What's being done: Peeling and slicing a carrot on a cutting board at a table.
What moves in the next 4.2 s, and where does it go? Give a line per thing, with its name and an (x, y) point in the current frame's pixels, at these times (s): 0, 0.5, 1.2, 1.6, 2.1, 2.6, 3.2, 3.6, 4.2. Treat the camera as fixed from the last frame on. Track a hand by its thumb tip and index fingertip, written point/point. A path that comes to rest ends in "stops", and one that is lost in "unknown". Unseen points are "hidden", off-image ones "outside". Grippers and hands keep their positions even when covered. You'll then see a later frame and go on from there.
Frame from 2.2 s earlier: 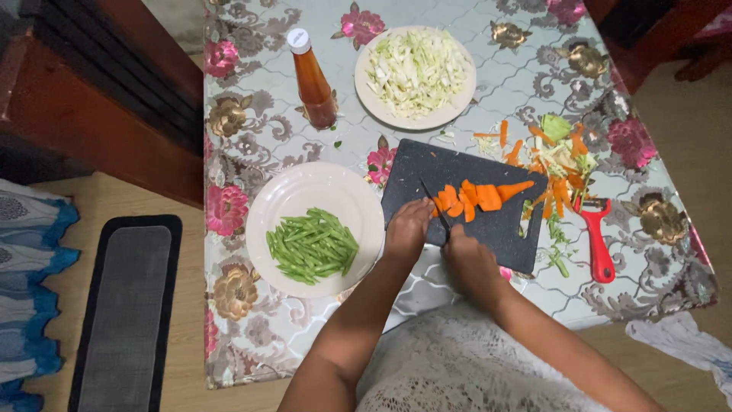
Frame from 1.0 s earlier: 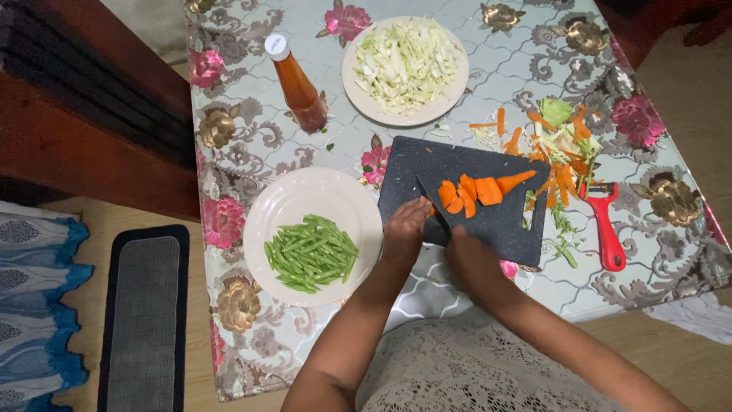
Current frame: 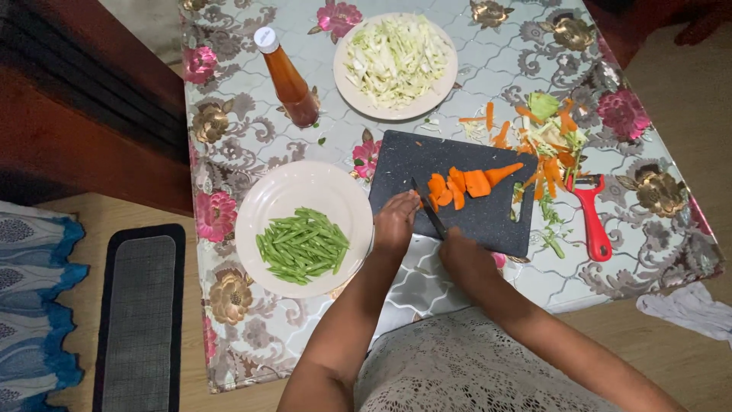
kitchen knife: (432, 216) (428, 206) (441, 220) (436, 221) (428, 213) (430, 213) (467, 217) (464, 221) (446, 224)
left hand: (414, 206)/(416, 196) (414, 206)/(418, 199) (418, 205)/(421, 195) (418, 205)/(420, 196) (416, 205)/(418, 197) (413, 204)/(414, 193) (415, 199)/(414, 186) (437, 203)/(430, 180) (419, 197)/(414, 188)
right hand: (449, 245)/(454, 245) (441, 231)/(445, 233) (450, 242)/(456, 245) (444, 253)/(453, 251) (441, 241)/(445, 241) (442, 240)/(447, 235) (470, 243)/(478, 248) (467, 248)/(476, 253) (452, 248)/(461, 251)

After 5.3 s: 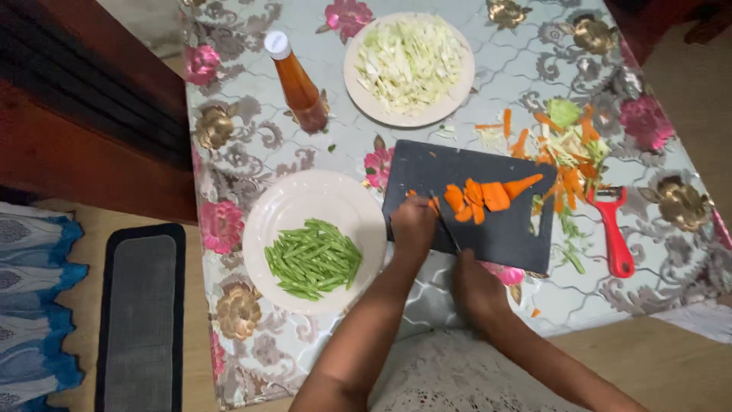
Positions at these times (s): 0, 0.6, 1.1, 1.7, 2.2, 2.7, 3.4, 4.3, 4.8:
kitchen knife: (450, 235) (448, 226) (442, 218) (469, 231) (491, 225) (490, 229) (473, 229) (478, 227) (453, 218)
left hand: (425, 202)/(424, 202) (427, 202)/(424, 197) (424, 202)/(421, 198) (443, 209)/(442, 195) (431, 201)/(429, 190) (452, 196)/(456, 194) (435, 208)/(440, 204) (439, 213)/(432, 195) (436, 215)/(435, 200)
right hand: (457, 271)/(466, 268) (457, 263)/(465, 259) (453, 249)/(459, 246) (477, 261)/(485, 263) (492, 254)/(494, 261) (492, 257)/(497, 264) (477, 259)/(483, 261) (486, 255)/(493, 259) (465, 251)/(471, 251)

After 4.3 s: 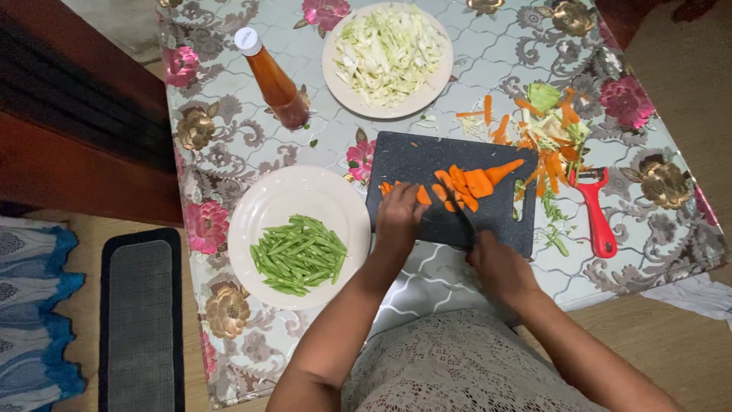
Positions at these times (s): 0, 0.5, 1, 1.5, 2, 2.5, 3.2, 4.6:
kitchen knife: (464, 220) (440, 212) (438, 217) (438, 219) (478, 228) (480, 223) (476, 228) (457, 225)
left hand: (425, 208)/(418, 190) (422, 210)/(421, 195) (416, 206)/(421, 192) (419, 205)/(420, 199) (423, 209)/(433, 200) (437, 181)/(452, 166) (431, 199)/(438, 197) (431, 211)/(428, 209)
right hand: (474, 247)/(481, 251) (453, 245)/(459, 245) (455, 254)/(461, 252) (456, 253)/(459, 250) (484, 258)/(487, 266) (483, 253)/(485, 264) (486, 258)/(492, 264) (471, 248)/(475, 250)

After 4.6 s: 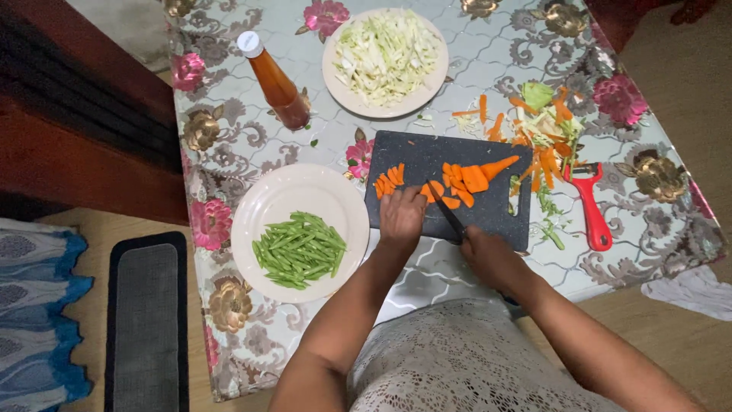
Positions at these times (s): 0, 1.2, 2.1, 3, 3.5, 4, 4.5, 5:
kitchen knife: (452, 219) (443, 208) (475, 215) (466, 233) (453, 223) (453, 208) (490, 215) (451, 165)
bunch of sliced carrot pieces: (430, 189) (432, 188) (439, 185) (429, 182) (423, 183) (423, 183) (433, 182) (450, 180)
left hand: (426, 205)/(423, 203) (428, 209)/(425, 202) (424, 193)/(423, 179) (443, 205)/(437, 192) (432, 203)/(431, 192) (430, 208)/(430, 197) (413, 188)/(416, 179) (412, 186)/(413, 177)
right hand: (465, 241)/(470, 243) (464, 230)/(467, 226) (485, 245)/(494, 249) (478, 265)/(480, 257) (465, 252)/(474, 255) (467, 242)/(473, 235) (498, 253)/(508, 258) (461, 203)/(468, 194)

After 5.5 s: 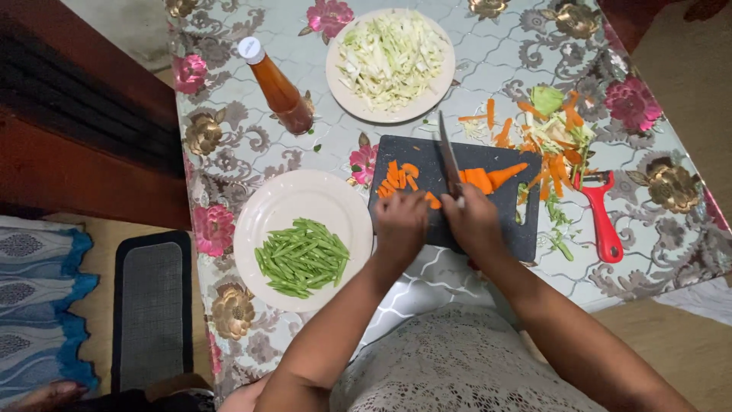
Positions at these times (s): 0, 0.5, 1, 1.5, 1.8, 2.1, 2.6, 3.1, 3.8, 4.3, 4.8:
kitchen knife: (450, 164) (457, 224) (454, 219) (464, 202) (478, 202) (491, 207) (486, 226) (479, 214) (470, 220) (464, 213) (460, 217)
left hand: (424, 212)/(425, 201) (433, 226)/(432, 207) (435, 226)/(432, 206) (437, 201)/(436, 187) (415, 187)/(417, 179) (463, 202)/(461, 179) (455, 199)/(451, 181) (444, 197)/(442, 181) (449, 207)/(448, 195) (447, 205)/(445, 197) (447, 204)/(441, 197)
right hand: (445, 198)/(456, 192) (474, 255)/(483, 252) (478, 249)/(482, 249) (474, 232)/(484, 235) (483, 227)/(489, 237) (497, 235)/(506, 241) (501, 259)/(511, 263) (492, 243)/(498, 246) (483, 245)/(494, 250) (478, 238)/(487, 244) (475, 254)/(481, 242)

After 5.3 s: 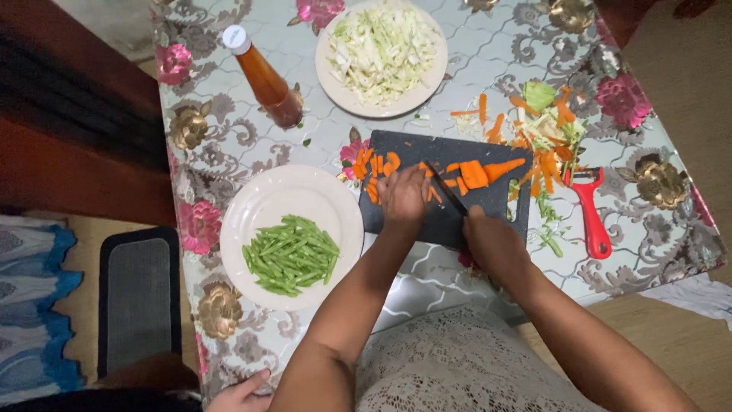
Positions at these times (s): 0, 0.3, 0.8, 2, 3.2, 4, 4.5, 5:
kitchen knife: (451, 196) (449, 194) (455, 190) (442, 220) hidden hidden hidden hidden
bunch of sliced carrot pieces: (393, 176) (393, 175) (390, 174) (393, 175) (405, 181) (401, 181) (391, 179) (298, 237)
left hand: (428, 181)/(423, 171) (424, 180)/(423, 171) (419, 179)/(419, 176) (423, 208)/(422, 198) (373, 168)/(368, 154) (387, 156)/(382, 155) (402, 176)/(395, 157) (325, 235)/(316, 225)
right hand: (467, 221)/(476, 227) (471, 216)/(478, 218) (468, 218)/(476, 222) (460, 253)/(467, 253) (466, 202)/(466, 181) (396, 233)/(414, 170) (380, 191)/(374, 167) (401, 176)/(412, 179)

